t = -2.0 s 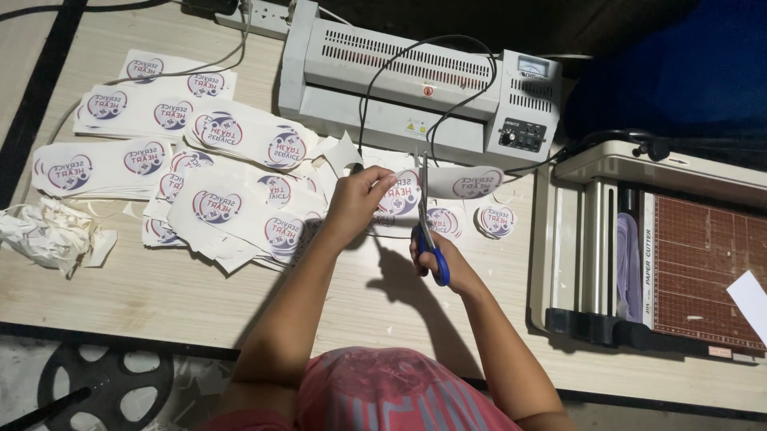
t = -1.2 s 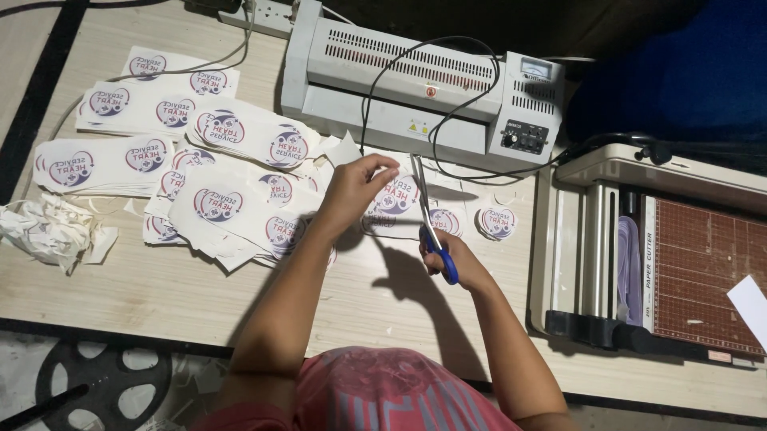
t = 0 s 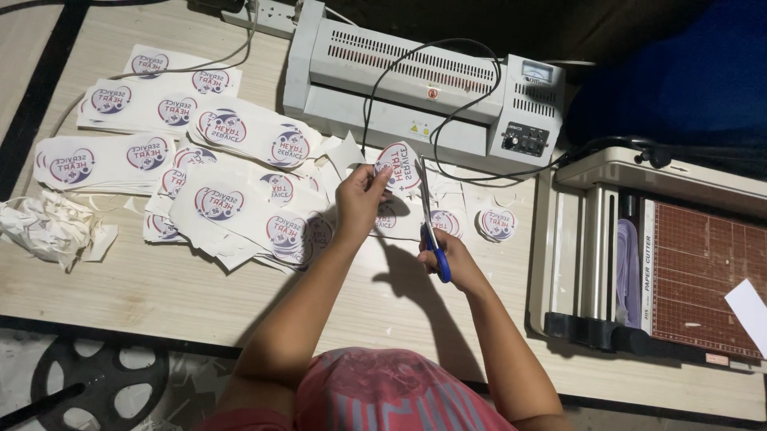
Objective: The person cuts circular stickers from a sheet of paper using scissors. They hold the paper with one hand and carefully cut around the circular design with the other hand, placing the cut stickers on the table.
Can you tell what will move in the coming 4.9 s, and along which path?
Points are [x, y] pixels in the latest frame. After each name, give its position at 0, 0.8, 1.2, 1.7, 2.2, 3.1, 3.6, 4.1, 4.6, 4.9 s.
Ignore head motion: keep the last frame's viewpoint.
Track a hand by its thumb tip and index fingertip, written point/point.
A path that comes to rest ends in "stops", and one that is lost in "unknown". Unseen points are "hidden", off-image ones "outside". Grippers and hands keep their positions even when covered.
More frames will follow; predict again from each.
blue-handled scissors: [430, 231] [432, 233] [429, 235] [428, 231] [428, 234] [436, 231] [504, 223] [525, 219] [521, 217] [493, 223]
round Heart Service sticker: [399, 168] [402, 175] [405, 181] [418, 188] [410, 190] [400, 190] [449, 230] [493, 234] [488, 233] [497, 240]
left hand: [388, 172]/[389, 179] [390, 174]/[388, 180] [395, 178]/[392, 186] [407, 187]/[404, 197] [398, 182]/[398, 185] [392, 184]/[391, 187] [445, 235]/[441, 232] [489, 246]/[496, 226] [494, 257]/[498, 237] [429, 239]/[433, 225]
right hand: [418, 255]/[423, 250] [431, 264]/[425, 253] [428, 266]/[420, 255] [443, 261]/[409, 253] [423, 261]/[417, 252] [428, 260]/[429, 252] [466, 233]/[476, 233] [518, 238]/[522, 232] [515, 238]/[524, 230] [492, 244]/[495, 231]

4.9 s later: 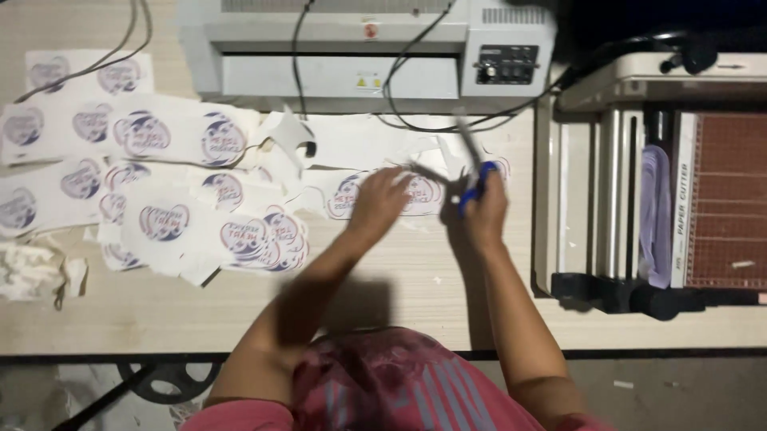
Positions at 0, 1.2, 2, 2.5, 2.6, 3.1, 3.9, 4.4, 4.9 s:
blue-handled scissors: [477, 168] [395, 172] [437, 150] [408, 187] [369, 222] [331, 232] [326, 229] [328, 238] [328, 238]
round Heart Service sticker: hidden [323, 134] [344, 159] [311, 137] [310, 137] [315, 146] [294, 150] [290, 156] [300, 166]
left hand: [407, 196]/[409, 178] [326, 156]/[318, 148] [333, 167]/[336, 172] [299, 145]/[302, 149] [300, 147]/[302, 146] [302, 161]/[308, 156] [286, 169]/[292, 162] [280, 172]/[286, 164] [297, 184]/[303, 177]
right hand: [479, 193]/[480, 178] [399, 197]/[401, 185] [409, 165]/[423, 157] [378, 208]/[391, 198] [357, 252]/[359, 233] [316, 272]/[325, 225] [308, 276]/[323, 221] [308, 278]/[328, 249] [313, 286]/[324, 248]

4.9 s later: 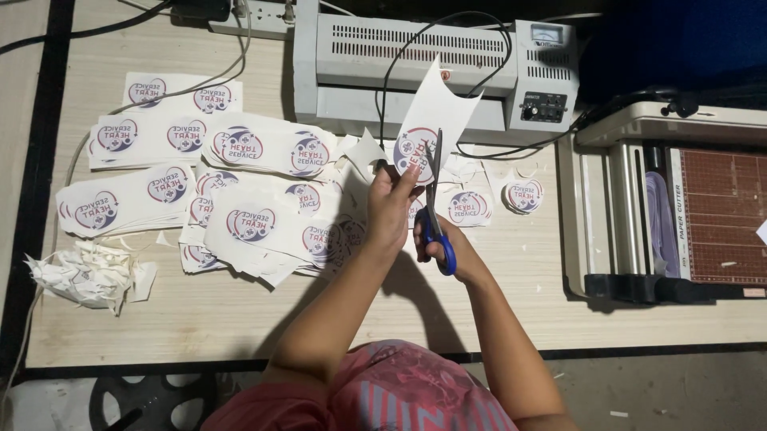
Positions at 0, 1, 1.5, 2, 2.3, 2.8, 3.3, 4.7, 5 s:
blue-handled scissors: [433, 215] [437, 209] [442, 209] [448, 203] [449, 208] [445, 213] [452, 216] [446, 215] [446, 217]
round Heart Service sticker: [417, 154] [434, 160] [431, 158] [443, 167] [435, 163] [423, 158] [423, 162] [421, 167] [413, 163]
left hand: [414, 168]/[415, 165] [435, 177]/[436, 181] [425, 175]/[420, 183] [432, 183]/[427, 189] [421, 177]/[418, 178] [401, 164]/[401, 162] [402, 164]/[403, 160] [415, 178]/[410, 175] [403, 169]/[403, 170]
right hand: [432, 249]/[417, 231] [443, 240]/[416, 230] [428, 235]/[427, 229] [446, 234]/[428, 219] [441, 235]/[434, 224] [430, 240]/[432, 230] [443, 241]/[441, 231] [436, 241]/[436, 233] [435, 244]/[435, 236]

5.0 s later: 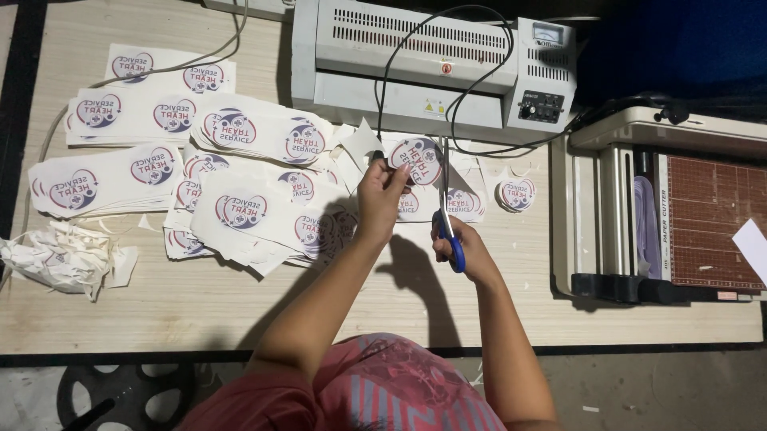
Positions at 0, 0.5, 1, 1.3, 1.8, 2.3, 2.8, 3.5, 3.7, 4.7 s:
blue-handled scissors: [446, 218] [449, 214] [507, 206] [541, 216] [545, 183] [543, 190] [442, 204] [439, 196] [461, 194] [501, 203]
round Heart Service sticker: [415, 162] [414, 164] [473, 218] [518, 217] [535, 183] [533, 184] [532, 201] stops
round Heart Service sticker on white paper strip: [464, 204] [464, 204] [464, 204] [464, 204] [464, 204] [464, 204] [464, 204] [464, 204] [462, 201] [456, 189]
left hand: [406, 167]/[406, 168] [402, 164]/[404, 167] [465, 211]/[471, 200] [505, 212]/[505, 203] [522, 189]/[525, 182] [509, 190]/[510, 182] [420, 220]/[419, 202] [406, 211]/[408, 210] [407, 210]/[407, 207] [418, 180]/[412, 171]
right hand: [435, 244]/[434, 236] [436, 240]/[437, 234] [478, 218]/[489, 212] [516, 221]/[526, 227] [536, 201]/[544, 191] [528, 203]/[541, 194] [444, 231]/[452, 214] [442, 220]/[452, 210] [448, 213]/[457, 204] [475, 197]/[484, 197]

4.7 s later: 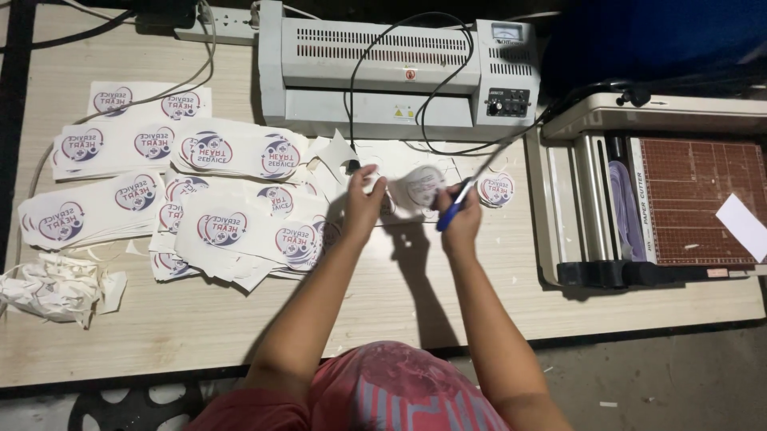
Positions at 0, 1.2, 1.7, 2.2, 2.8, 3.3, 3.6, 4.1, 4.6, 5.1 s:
blue-handled scissors: [465, 194] [404, 221] [409, 206] [411, 204] [413, 209] [422, 211] stops
round Heart Service sticker: [381, 201] [375, 143] [390, 152] [395, 153] [394, 152] [399, 162] [394, 163] [393, 167] [388, 167] [390, 156]
round Heart Service sticker on white paper strip: [424, 187] [386, 107] [433, 91] [441, 80] [444, 94] [471, 124] [478, 144] [470, 175] [451, 189] hidden
left hand: [383, 181]/[379, 173] [361, 142]/[365, 133] [380, 155]/[382, 141] [386, 157]/[389, 143] [382, 152]/[385, 138] [391, 157]/[398, 146] [384, 154]/[390, 146] [384, 156]/[386, 146] [383, 158]/[383, 145] [381, 169]/[386, 170]
right hand: [439, 192]/[448, 191] [414, 244]/[385, 236] [415, 238]/[387, 221] [416, 235]/[389, 222] [407, 234]/[399, 229] [422, 236]/[410, 230] [411, 238]/[411, 232] [412, 237]/[412, 234] stops

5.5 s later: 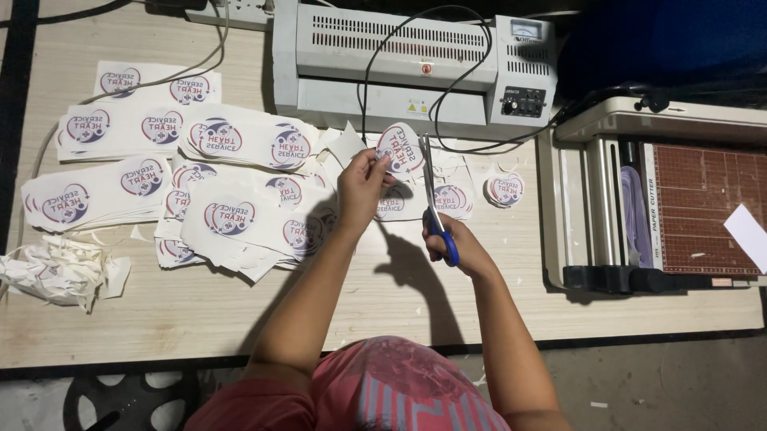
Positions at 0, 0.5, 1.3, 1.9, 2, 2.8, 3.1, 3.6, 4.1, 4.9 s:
blue-handled scissors: [434, 213] [432, 217] [427, 213] [431, 212] [431, 211] [504, 201] [534, 201] [522, 169] [521, 174] [430, 190]
round Heart Service sticker: [401, 150] [398, 158] [407, 170] [403, 174] [399, 175] [457, 201] [501, 202] [510, 178] [500, 179] [512, 184]
left hand: [385, 158]/[387, 156] [382, 160]/[382, 148] [391, 170]/[395, 163] [390, 172]/[394, 164] [388, 170]/[394, 163] [453, 213]/[449, 211] [491, 205]/[491, 187] [501, 184]/[504, 172] [484, 185]/[489, 173] [381, 173]/[383, 168]
right hand: [427, 239]/[425, 233] [430, 245]/[430, 240] [440, 243]/[419, 240] [436, 238]/[426, 233] [433, 238]/[430, 232] [469, 207]/[481, 207] [508, 205]/[519, 209] [519, 192]/[524, 181] [516, 189]/[525, 178] [435, 213]/[439, 201]

